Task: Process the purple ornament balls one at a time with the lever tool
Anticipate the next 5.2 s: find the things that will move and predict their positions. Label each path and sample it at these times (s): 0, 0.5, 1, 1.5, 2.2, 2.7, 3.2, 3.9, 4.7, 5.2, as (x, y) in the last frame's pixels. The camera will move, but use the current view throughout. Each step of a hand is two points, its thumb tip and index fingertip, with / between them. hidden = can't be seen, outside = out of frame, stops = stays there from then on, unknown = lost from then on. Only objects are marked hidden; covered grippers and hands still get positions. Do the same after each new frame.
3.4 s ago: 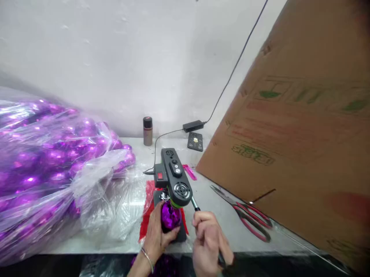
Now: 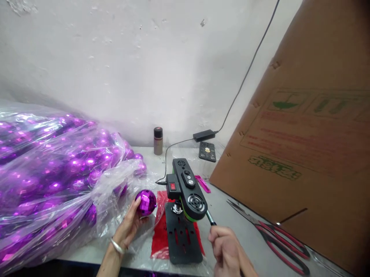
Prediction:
purple ornament ball: (146, 202) (171, 226) (182, 231) (183, 231) (184, 231) (183, 232) (184, 232) (184, 232) hidden hidden
drill press lever with black grip: hidden (231, 244) (230, 245) (229, 250) (228, 252) (228, 252) (227, 252) (219, 254) (226, 248) hidden
left hand: (141, 195)/(145, 196) (177, 232)/(165, 210) (186, 244)/(176, 215) (191, 245)/(177, 214) (191, 244)/(178, 215) (191, 245)/(179, 215) (191, 245)/(178, 214) (192, 244)/(179, 214) outside/(183, 262) (140, 210)/(140, 215)

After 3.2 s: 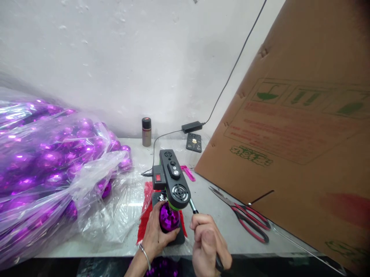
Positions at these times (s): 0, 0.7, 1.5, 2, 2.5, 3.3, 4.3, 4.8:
purple ornament ball: (104, 189) (104, 189) (104, 189) (104, 189) (113, 190) (148, 214) (165, 217) (167, 219)
drill press lever with black grip: (206, 234) (199, 236) (205, 231) hidden hidden (209, 229) stops
left hand: (175, 229)/(165, 202) (176, 228)/(166, 202) (177, 273)/(167, 244) (126, 201)/(127, 206) (121, 183)/(114, 183) (153, 218)/(139, 199) (169, 222)/(158, 201) (170, 224)/(159, 202)
right hand: (205, 228)/(194, 246) (203, 233)/(190, 249) (204, 220)/(196, 243) unknown

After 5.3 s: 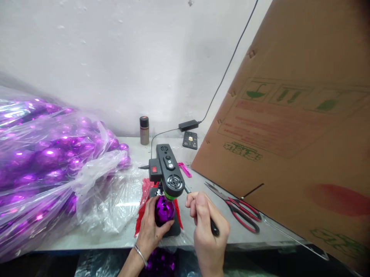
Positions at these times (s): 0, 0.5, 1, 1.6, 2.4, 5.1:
purple ornament ball: (164, 211) (151, 205) (161, 213) (166, 212) (167, 211) hidden
drill press lever with black grip: (201, 211) (202, 210) (202, 211) (201, 213) (199, 220) hidden
left hand: (169, 219)/(159, 197) (152, 205)/(146, 195) (164, 219)/(152, 199) (171, 221)/(159, 200) (171, 221)/(161, 200) (142, 210)/(143, 220)
right hand: (200, 194)/(192, 222) (200, 194)/(193, 222) (201, 193)/(193, 222) (200, 196)/(192, 223) (201, 212)/(189, 232) unknown

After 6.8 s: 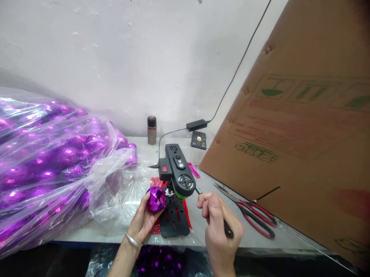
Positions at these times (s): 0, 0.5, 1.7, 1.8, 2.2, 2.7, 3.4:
purple ornament ball: (156, 199) (160, 203) (171, 212) (174, 210) (174, 210) (175, 212) (176, 213)
drill press lever with black grip: (214, 212) (214, 212) (212, 214) (214, 214) (213, 216) (211, 221) (211, 221)
left hand: (151, 191)/(154, 189) (160, 200)/(153, 195) (176, 221)/(165, 201) (178, 218)/(167, 199) (179, 220)/(168, 198) (179, 222)/(168, 199) (180, 224)/(170, 200)
right hand: (213, 194)/(206, 225) (213, 194)/(206, 223) (211, 197)/(205, 224) (211, 198)/(205, 224) (210, 202)/(203, 226) (212, 211)/(201, 230) (214, 212)/(200, 232)

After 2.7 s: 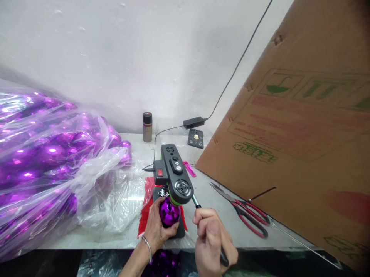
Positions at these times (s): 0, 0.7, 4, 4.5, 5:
purple ornament ball: hidden hidden (135, 185) (156, 205) (167, 213)
drill press lever with black grip: (209, 230) (209, 229) (207, 221) (212, 224) (212, 225)
left hand: (174, 222)/(163, 199) (174, 224)/(164, 200) (133, 176)/(136, 179) (154, 204)/(148, 196) (172, 221)/(159, 201)
right hand: (210, 218)/(198, 239) (213, 220)/(196, 240) (208, 210)/(199, 233) (214, 205)/(202, 235) (211, 208)/(202, 238)

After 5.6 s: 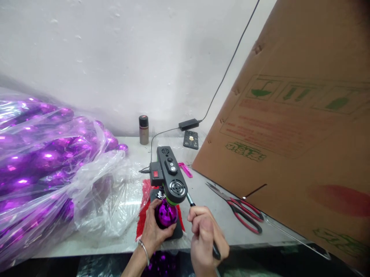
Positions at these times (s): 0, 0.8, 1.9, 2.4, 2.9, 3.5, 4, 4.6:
purple ornament ball: hidden hidden hidden hidden hidden (103, 161) (107, 192) (134, 200)
right hand: (203, 217)/(192, 237) (202, 220)/(190, 236) (201, 226)/(187, 239) (202, 214)/(194, 238) (201, 214)/(193, 237) (204, 217)/(193, 237) stops

